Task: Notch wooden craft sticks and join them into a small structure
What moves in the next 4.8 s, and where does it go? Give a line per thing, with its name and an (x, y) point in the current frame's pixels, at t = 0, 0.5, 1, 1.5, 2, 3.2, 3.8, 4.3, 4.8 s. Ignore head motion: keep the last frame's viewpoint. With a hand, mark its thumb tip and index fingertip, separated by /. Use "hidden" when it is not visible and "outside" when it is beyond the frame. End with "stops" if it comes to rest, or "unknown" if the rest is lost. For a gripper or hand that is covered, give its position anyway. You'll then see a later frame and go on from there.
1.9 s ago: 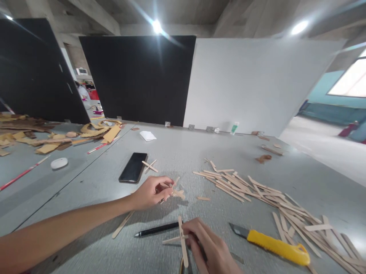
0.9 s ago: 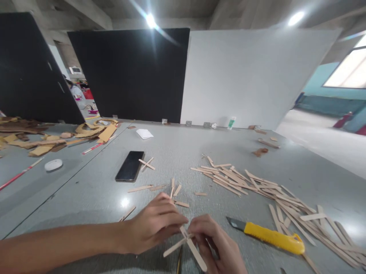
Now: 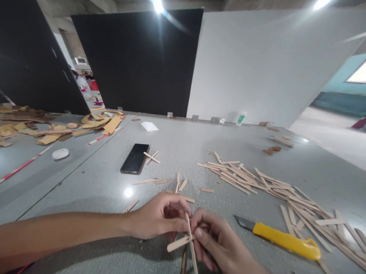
cross of notched craft sticks: (190, 238) (188, 236) (192, 238) (191, 229) (189, 238) (185, 256) (180, 242) (180, 243) (188, 216)
notched wooden craft stick: (185, 199) (185, 199) (185, 199) (185, 199) (185, 199) (185, 198) (193, 205) (200, 197) (212, 179)
notched wooden craft stick: (178, 185) (178, 185) (178, 185) (178, 185) (178, 185) (178, 199) (180, 192) stops
left hand: (195, 230)/(192, 222) (190, 223)/(185, 228) (196, 223)/(184, 230) (193, 208)/(179, 221) (193, 222)/(183, 238) (200, 236)/(183, 250) (192, 203)/(184, 219) (182, 222)/(172, 223) (195, 210)/(186, 220)
right hand: (195, 224)/(192, 236) (188, 224)/(189, 243) (189, 230)/(183, 250) (203, 216)/(191, 225) (188, 239)/(187, 262) (196, 200)/(196, 206) (198, 207)/(202, 215) (207, 202)/(213, 210) (219, 189)/(214, 185)

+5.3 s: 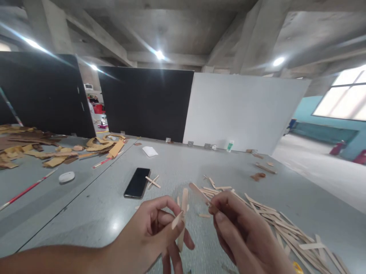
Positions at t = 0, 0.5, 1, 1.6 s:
cross of notched craft sticks: (182, 217) (182, 217) (175, 224) (179, 225)
notched wooden craft stick: (205, 198) (200, 194) (195, 203) (195, 204)
left hand: (193, 218)/(182, 226) (191, 221)/(184, 218) (189, 226)/(180, 224) (192, 232)/(181, 228)
right hand: (212, 206)/(212, 223) (202, 206)/(203, 215) (193, 214)/(197, 221) (195, 215)/(196, 221)

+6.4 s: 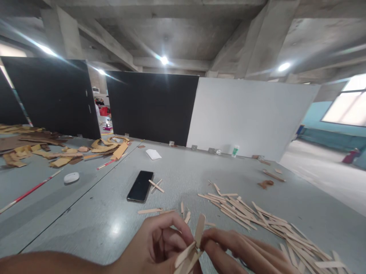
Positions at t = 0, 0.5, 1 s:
cross of notched craft sticks: (195, 245) (196, 245) (190, 228)
left hand: (197, 267)/(189, 250) (194, 259)/(188, 250) (193, 232)/(186, 236)

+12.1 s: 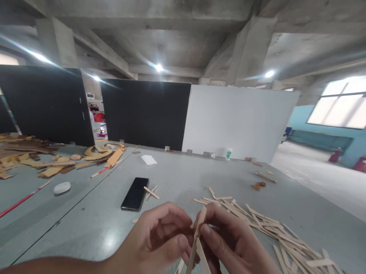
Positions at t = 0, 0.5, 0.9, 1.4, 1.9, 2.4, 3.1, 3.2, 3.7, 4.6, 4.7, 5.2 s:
cross of notched craft sticks: (198, 234) (201, 241) (194, 251) (188, 233) (184, 229) (182, 227) (184, 223) (184, 223) (184, 224) (183, 222) stops
left hand: (191, 241)/(192, 231) (196, 238)/(183, 240) (198, 253)/(184, 243) (194, 232)/(185, 227) (196, 241)/(188, 234) (195, 239)/(192, 222) (192, 234)/(180, 225) (192, 232)/(181, 225) (191, 230)/(181, 226) (191, 229)/(181, 226) (191, 229)/(181, 227) (190, 224)/(181, 212)
right hand: (194, 222)/(194, 239) (198, 220)/(199, 237) (190, 229)/(190, 240) (214, 198)/(195, 209) (194, 217)/(192, 225) (198, 218)/(194, 224) (191, 219)/(192, 235) (190, 219)/(191, 236) (188, 217)/(193, 235) (197, 211)/(195, 228) (195, 214)/(195, 230) (190, 220)/(193, 239)

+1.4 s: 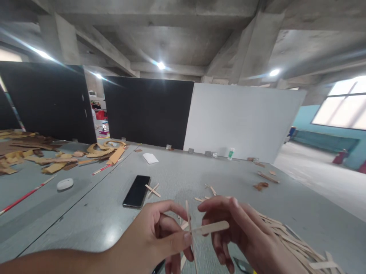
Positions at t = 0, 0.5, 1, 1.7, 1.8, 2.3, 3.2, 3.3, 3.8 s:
cross of notched craft sticks: (192, 232) (187, 228) (185, 226) (187, 222) (187, 222) (187, 223) (186, 221) stops
left hand: (198, 231)/(187, 226) (200, 241)/(191, 233) (199, 239)/(195, 221) (196, 233)/(183, 224) (195, 232)/(184, 224) (195, 230)/(184, 225) (194, 228)/(183, 225) (194, 228)/(184, 225) (194, 223)/(183, 211)
right hand: (218, 198)/(198, 209) (197, 216)/(195, 224) (202, 218)/(197, 224) (195, 218)/(195, 234) (193, 218)/(194, 235) (192, 216)/(196, 234) (200, 211)/(198, 227) (199, 213)/(198, 229) (194, 220)/(196, 239)

